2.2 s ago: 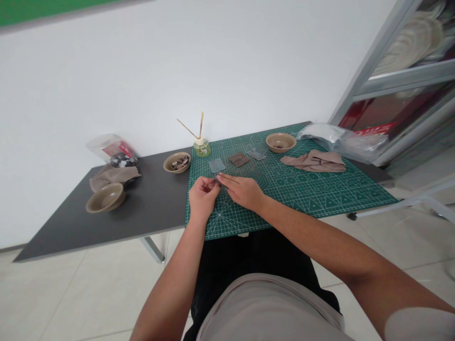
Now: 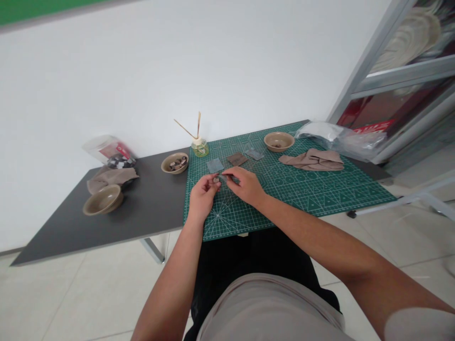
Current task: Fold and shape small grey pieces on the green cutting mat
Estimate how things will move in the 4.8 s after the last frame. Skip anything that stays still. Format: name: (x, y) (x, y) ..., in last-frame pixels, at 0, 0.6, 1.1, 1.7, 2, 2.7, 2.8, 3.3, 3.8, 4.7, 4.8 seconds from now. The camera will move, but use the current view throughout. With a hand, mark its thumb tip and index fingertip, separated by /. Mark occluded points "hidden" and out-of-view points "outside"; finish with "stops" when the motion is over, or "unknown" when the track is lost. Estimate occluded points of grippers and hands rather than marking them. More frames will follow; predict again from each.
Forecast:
left hand: (221, 183)/(218, 177) (222, 186)/(216, 184) (220, 184)/(219, 183) (219, 185)/(218, 184) (219, 184)/(217, 184) stops
right hand: (227, 179)/(221, 177) (223, 185)/(218, 181) (222, 183)/(220, 182) (222, 184)/(225, 186) (222, 183)/(226, 186) (221, 187)/(224, 187) stops

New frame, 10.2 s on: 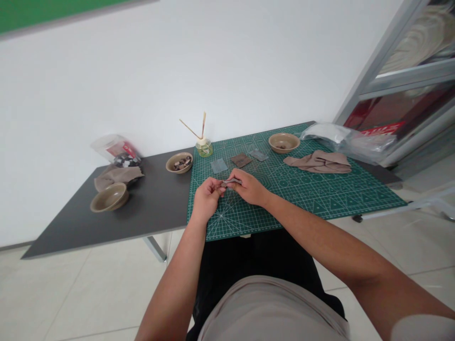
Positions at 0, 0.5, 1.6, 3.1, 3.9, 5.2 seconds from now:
left hand: (224, 188)/(222, 186) (221, 183)/(217, 178) (224, 188)/(221, 183) stops

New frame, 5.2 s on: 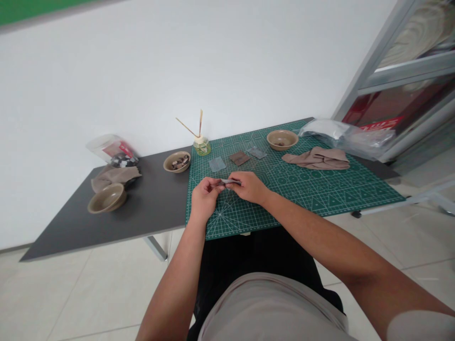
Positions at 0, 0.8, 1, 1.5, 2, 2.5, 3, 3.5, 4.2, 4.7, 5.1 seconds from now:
grey square sheet: (230, 181) (230, 181) (230, 181) (231, 180) (230, 180) (230, 179) (238, 171) (231, 180) (228, 189) (227, 188) (227, 195)
small dark bead: hidden hidden hidden hidden hidden hidden (210, 176) (214, 178) (219, 182) (231, 180) (227, 192)
left hand: (224, 187)/(220, 185) (223, 187)/(220, 186) (224, 187)/(220, 186) (223, 187)/(220, 186) (224, 187)/(220, 185) (224, 187)/(221, 185) (208, 176)/(210, 174) (214, 180)/(209, 178) (222, 183)/(216, 183) (227, 190)/(226, 182) (228, 196)/(228, 193)
right hand: (227, 185)/(230, 188) (226, 186)/(227, 185) (227, 186)/(227, 185) (226, 186)/(226, 184) (226, 184)/(228, 184) (227, 183)/(229, 185) (234, 175)/(237, 162) (230, 180)/(228, 170) (224, 189)/(219, 183) (233, 184)/(231, 181) (233, 195)/(230, 193)

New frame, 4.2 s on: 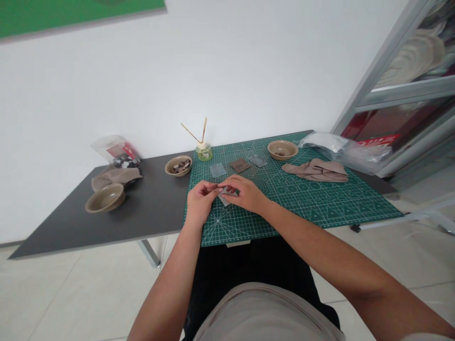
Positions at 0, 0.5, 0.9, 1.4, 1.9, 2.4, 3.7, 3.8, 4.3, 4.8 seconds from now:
small dark bead: (219, 188) (231, 185) (227, 197) (230, 197) (229, 197) (235, 186) (230, 193) (228, 197) (227, 197) (234, 186)
left hand: (222, 189)/(217, 188) (227, 195)/(226, 188) (227, 202)/(228, 199) (228, 204)/(226, 197) (229, 205)/(224, 192) (222, 199)/(221, 192) (227, 202)/(228, 201) (228, 204)/(228, 200) (231, 208)/(226, 198) (228, 202)/(227, 199)
right hand: (224, 194)/(219, 188) (233, 190)/(231, 187) (232, 201)/(229, 199) (231, 201)/(230, 201) (231, 200)/(231, 200) (236, 188)/(237, 185) (231, 195)/(232, 194) (230, 199)/(230, 198) (229, 202)/(228, 202) (234, 188)/(235, 185)

